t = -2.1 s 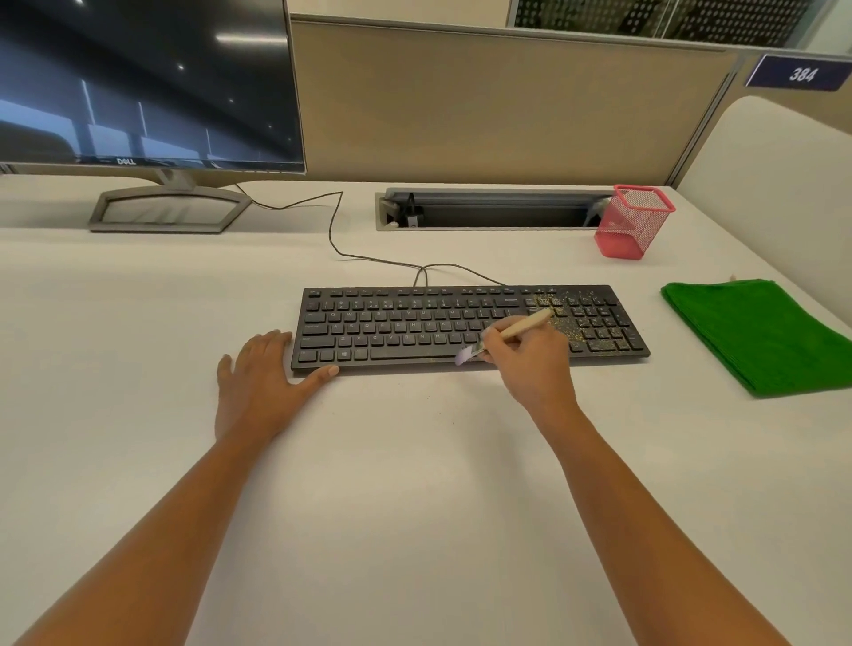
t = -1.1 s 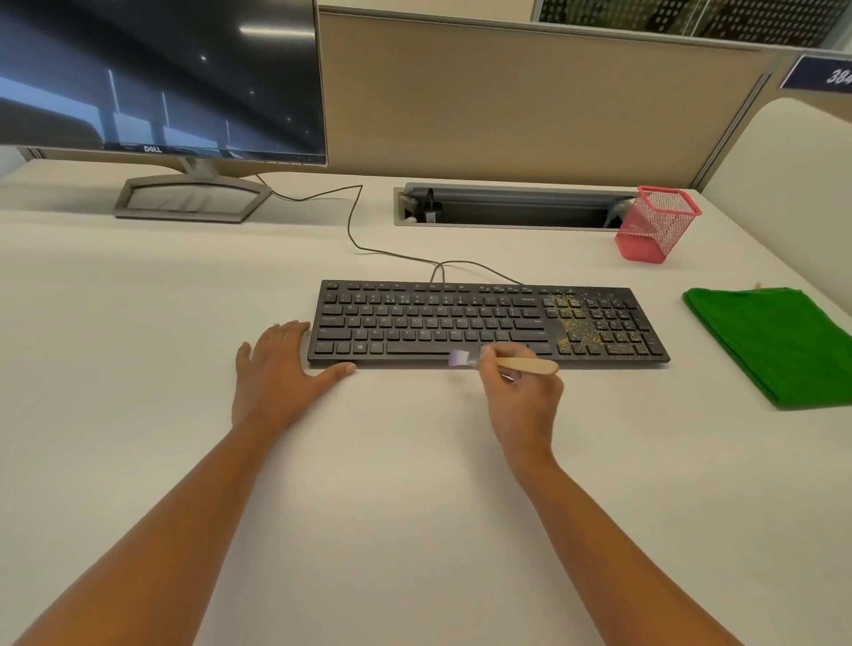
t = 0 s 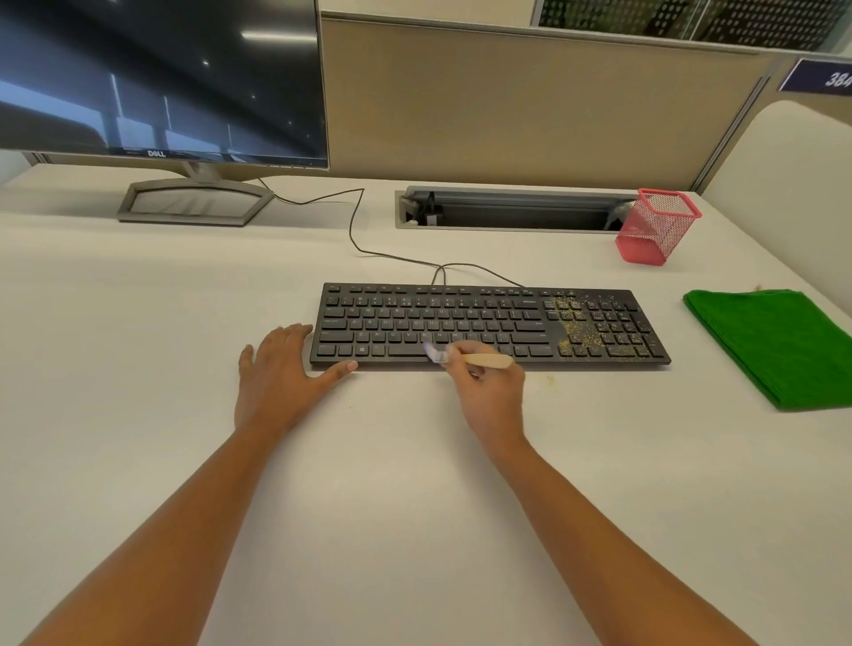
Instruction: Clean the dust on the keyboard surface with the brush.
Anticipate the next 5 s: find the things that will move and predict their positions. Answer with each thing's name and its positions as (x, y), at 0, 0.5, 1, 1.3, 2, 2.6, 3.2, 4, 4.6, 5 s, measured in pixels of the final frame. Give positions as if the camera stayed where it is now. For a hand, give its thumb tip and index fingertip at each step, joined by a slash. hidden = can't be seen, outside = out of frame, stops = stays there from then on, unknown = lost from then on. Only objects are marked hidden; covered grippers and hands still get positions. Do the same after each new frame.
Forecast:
small wooden-handled brush: (467, 358) (496, 352) (425, 356) (440, 342) (427, 316) (446, 290) (444, 308) (406, 312) (420, 297) (393, 305)
right hand: (450, 348)/(442, 354) (484, 340)/(474, 347) (408, 349)/(400, 353) (422, 334)/(415, 336) (410, 312)/(406, 321) (428, 291)/(425, 292) (429, 317)/(426, 321) (395, 309)/(398, 315) (409, 293)/(407, 304) (381, 301)/(379, 307)

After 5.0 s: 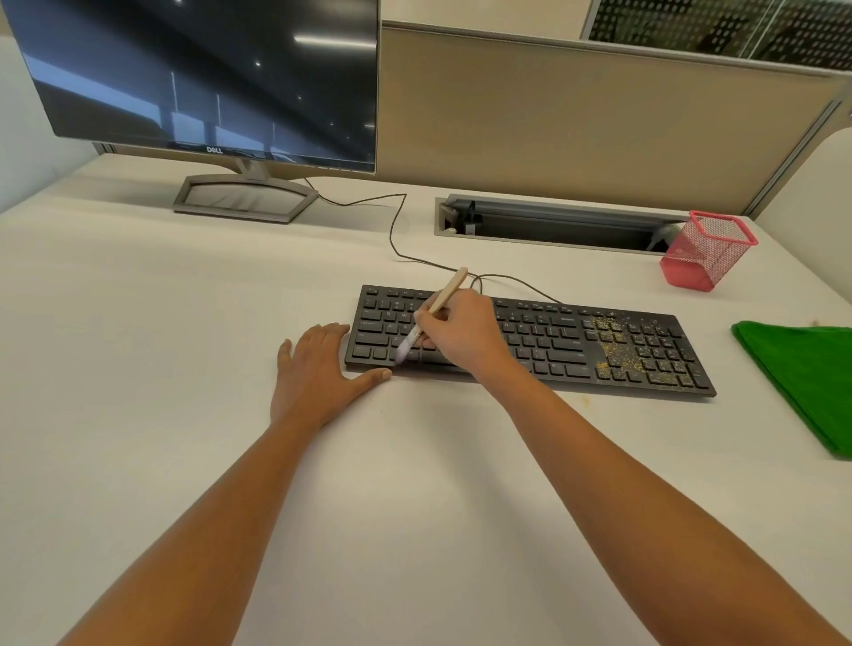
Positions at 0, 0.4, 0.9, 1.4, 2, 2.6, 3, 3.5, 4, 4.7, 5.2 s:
small wooden-handled brush: (431, 313) (428, 329) (441, 321) (400, 330) (414, 310) (429, 307) (442, 306) (431, 308) (421, 309) (409, 301) (412, 304)
right hand: (420, 308)/(417, 313) (418, 326)/(416, 335) (427, 320)/(424, 326) (388, 328)/(384, 335) (399, 309)/(396, 314) (418, 303)/(413, 310) (430, 301)/(424, 309) (417, 306)/(412, 313) (409, 305)/(405, 311) (394, 300)/(392, 306) (399, 299)/(395, 306)

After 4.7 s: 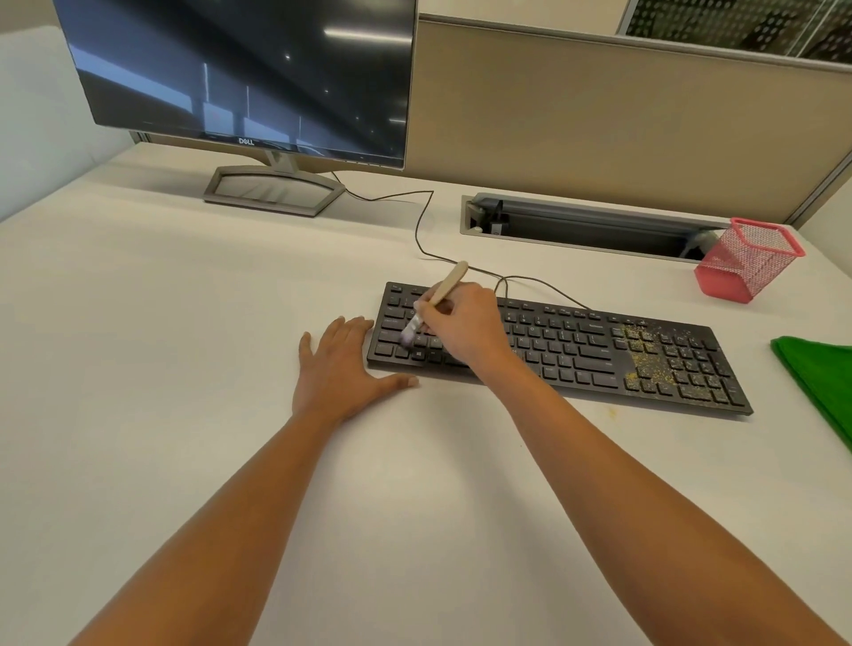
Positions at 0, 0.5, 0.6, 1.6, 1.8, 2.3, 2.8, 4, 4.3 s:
small wooden-handled brush: (434, 301) (438, 304) (433, 316) (429, 312) (417, 326) (403, 320) (392, 309) (451, 338) (488, 349)
right hand: (419, 299)/(417, 304) (424, 298)/(420, 305) (423, 313)/(424, 321) (417, 307)/(414, 317) (407, 325)/(409, 335) (392, 317)/(390, 325) (382, 313)/(382, 319) (441, 331)/(441, 338) (473, 343)/(469, 349)

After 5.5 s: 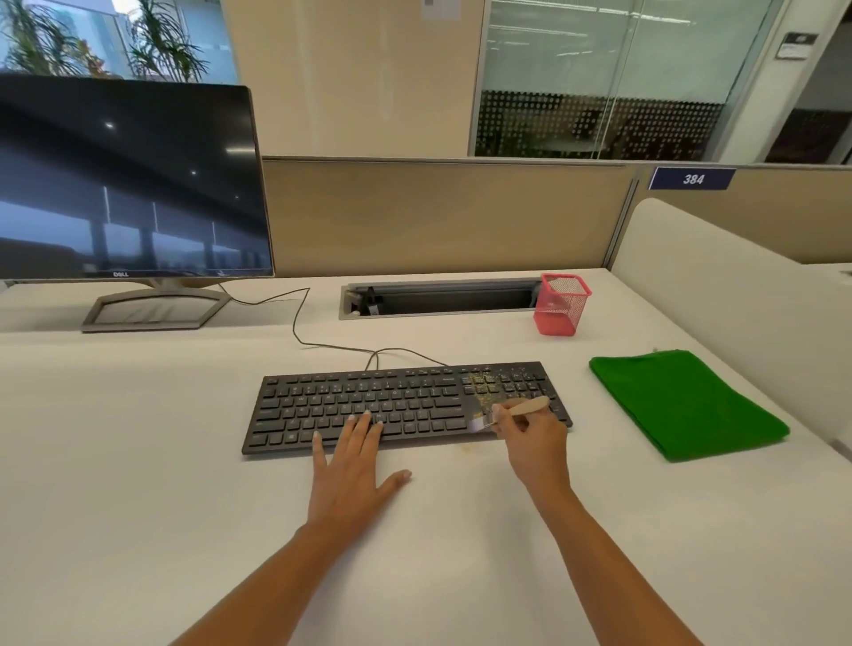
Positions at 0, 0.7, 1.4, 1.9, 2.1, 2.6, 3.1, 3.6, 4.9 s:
small wooden-handled brush: (509, 412) (493, 405) (487, 379) (499, 384) (489, 342) (482, 331) (472, 337) (485, 335) (493, 332)
left hand: (410, 467)/(377, 420) (456, 435)/(406, 409) (459, 413)/(418, 383) (456, 407)/(419, 387) (454, 408)/(419, 386) (452, 405)/(419, 389) (449, 405)/(420, 406) (455, 407)/(420, 386) (455, 409)/(419, 386)
right hand: (502, 402)/(498, 406) (492, 392)/(488, 397) (485, 363)/(482, 373) (493, 370)/(494, 378) (485, 331)/(482, 337) (478, 322)/(483, 328) (469, 329)/(472, 334) (482, 326)/(485, 325) (487, 325)/(491, 333)

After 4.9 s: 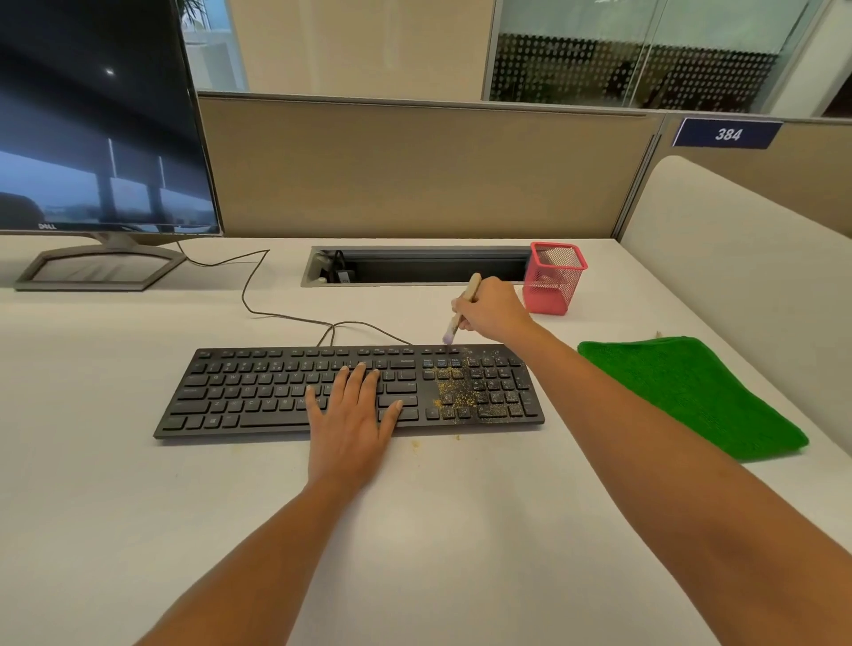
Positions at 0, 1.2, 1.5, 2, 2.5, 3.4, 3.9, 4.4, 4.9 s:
small wooden-handled brush: (462, 308) (465, 312) (486, 294) (497, 313) (528, 318) (526, 317) (524, 308) stops
right hand: (454, 300)/(461, 309) (460, 303)/(469, 308) (480, 285)/(487, 294) (494, 304)/(499, 310) (527, 307)/(532, 310) (520, 318)/(520, 325) (518, 300)/(519, 305) (525, 294)/(531, 301) (519, 302)/(526, 303)

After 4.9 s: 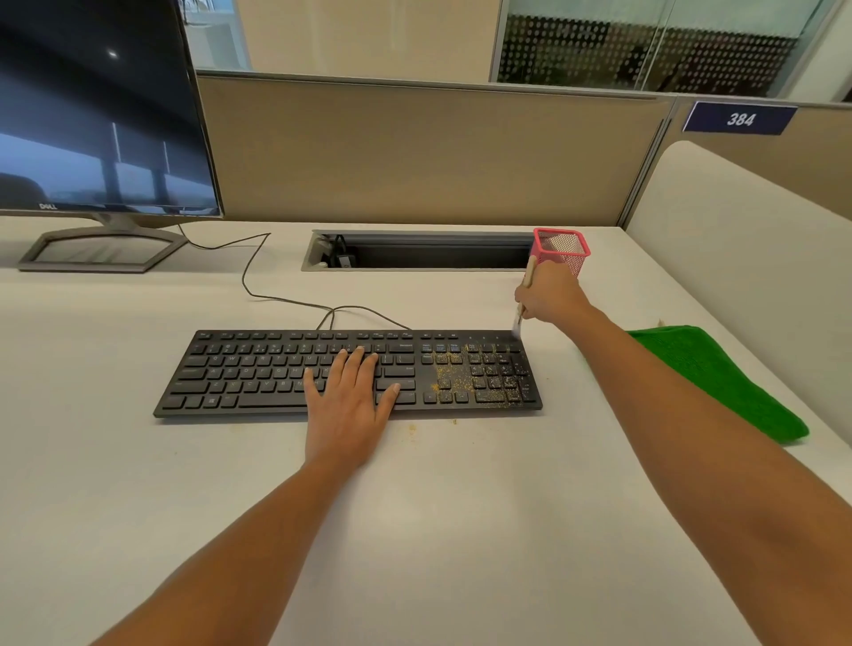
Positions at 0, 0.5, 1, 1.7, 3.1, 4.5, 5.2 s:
small wooden-handled brush: (523, 294) (530, 301) (527, 306) (523, 302) (440, 304) (446, 326) (449, 320)
right hand: (520, 287)/(527, 289) (527, 288)/(533, 292) (525, 294)/(532, 294) (521, 294)/(523, 301) (433, 292)/(433, 302) (435, 320)/(442, 325) (441, 312)/(447, 320)

